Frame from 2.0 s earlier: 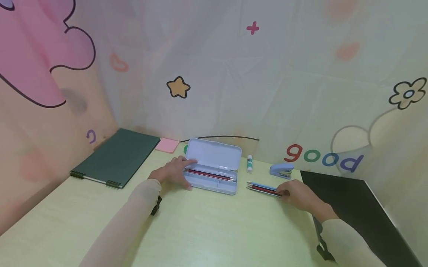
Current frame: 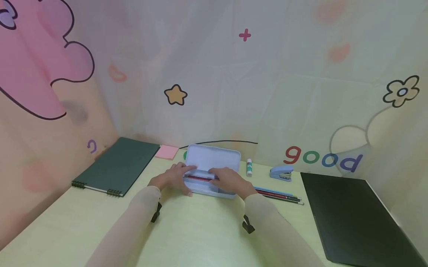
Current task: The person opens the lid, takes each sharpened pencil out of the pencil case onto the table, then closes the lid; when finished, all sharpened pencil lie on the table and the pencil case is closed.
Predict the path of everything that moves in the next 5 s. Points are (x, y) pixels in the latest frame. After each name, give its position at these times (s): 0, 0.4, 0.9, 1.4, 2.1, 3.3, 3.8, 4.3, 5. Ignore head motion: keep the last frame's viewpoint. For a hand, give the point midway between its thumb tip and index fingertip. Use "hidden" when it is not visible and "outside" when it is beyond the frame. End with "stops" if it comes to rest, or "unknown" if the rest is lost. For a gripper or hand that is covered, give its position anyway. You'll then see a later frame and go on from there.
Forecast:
dark striped pencil: (207, 178) (207, 178) (208, 179) (209, 177) (232, 179) (272, 199) stops
right hand: (212, 176) (212, 175) (214, 175) (214, 173) (232, 175) (274, 197) (276, 198) (276, 194) (253, 183)

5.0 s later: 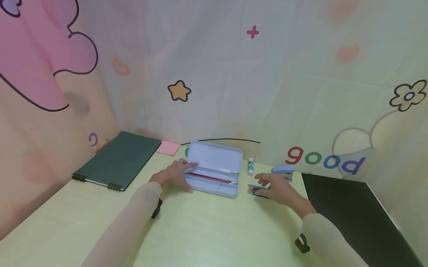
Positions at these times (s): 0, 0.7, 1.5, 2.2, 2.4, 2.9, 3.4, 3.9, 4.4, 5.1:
dark red-brown pencil: (211, 179) (211, 179) (209, 178) (209, 175) (209, 175) (215, 177) (237, 184) (262, 194) (273, 199) (274, 202)
right hand: (255, 182) (214, 173) (213, 176) (211, 176) (211, 175) (216, 175) (234, 181) (255, 191) (271, 196) (273, 199)

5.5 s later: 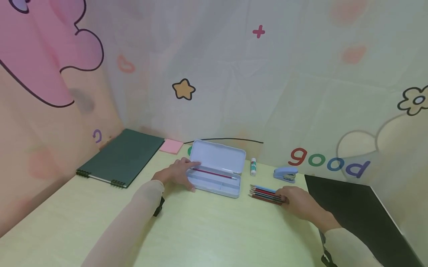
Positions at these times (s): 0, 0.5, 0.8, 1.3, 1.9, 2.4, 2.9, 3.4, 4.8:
red pencil: (215, 174) (215, 174) (215, 174) (215, 174) (215, 174) (211, 179) (211, 180) (213, 178) (256, 191)
right hand: (276, 198) (276, 197) (271, 189) (238, 176) (212, 174) (212, 175) (212, 175) (213, 174) (250, 185)

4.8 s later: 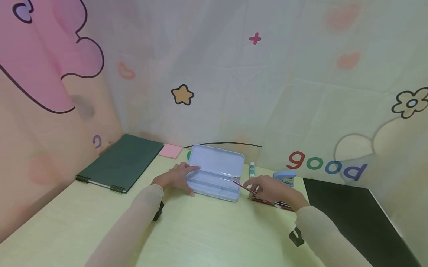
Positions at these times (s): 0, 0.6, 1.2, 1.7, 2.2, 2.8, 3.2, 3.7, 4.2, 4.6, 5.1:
red pencil: (255, 193) (270, 207) (274, 208) (272, 206) (271, 207) (271, 206) (276, 210) stops
right hand: (249, 188) (265, 202) (270, 203) (270, 203) (274, 201) (270, 199) (257, 190) (220, 178) (213, 181) stops

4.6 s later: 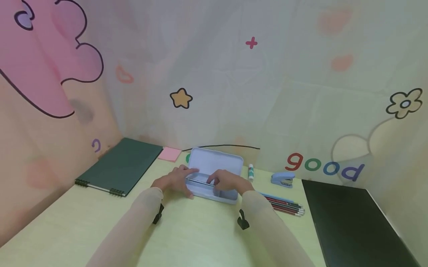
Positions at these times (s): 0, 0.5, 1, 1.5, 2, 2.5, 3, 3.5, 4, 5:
light blue pencil: (211, 185) (213, 185) (229, 185) (259, 198) (274, 209) stops
right hand: (212, 183) (214, 183) (229, 184) (257, 195) (277, 207) (280, 206) (278, 204) (249, 169) (234, 154) (228, 166)

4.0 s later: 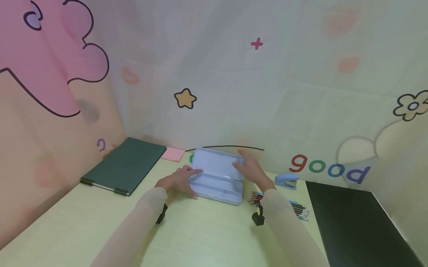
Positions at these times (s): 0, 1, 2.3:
lavender pencil case: (218, 177) (215, 183) (216, 186)
left hand: (204, 180) (205, 172) (213, 192)
right hand: (237, 155) (231, 166) (226, 196)

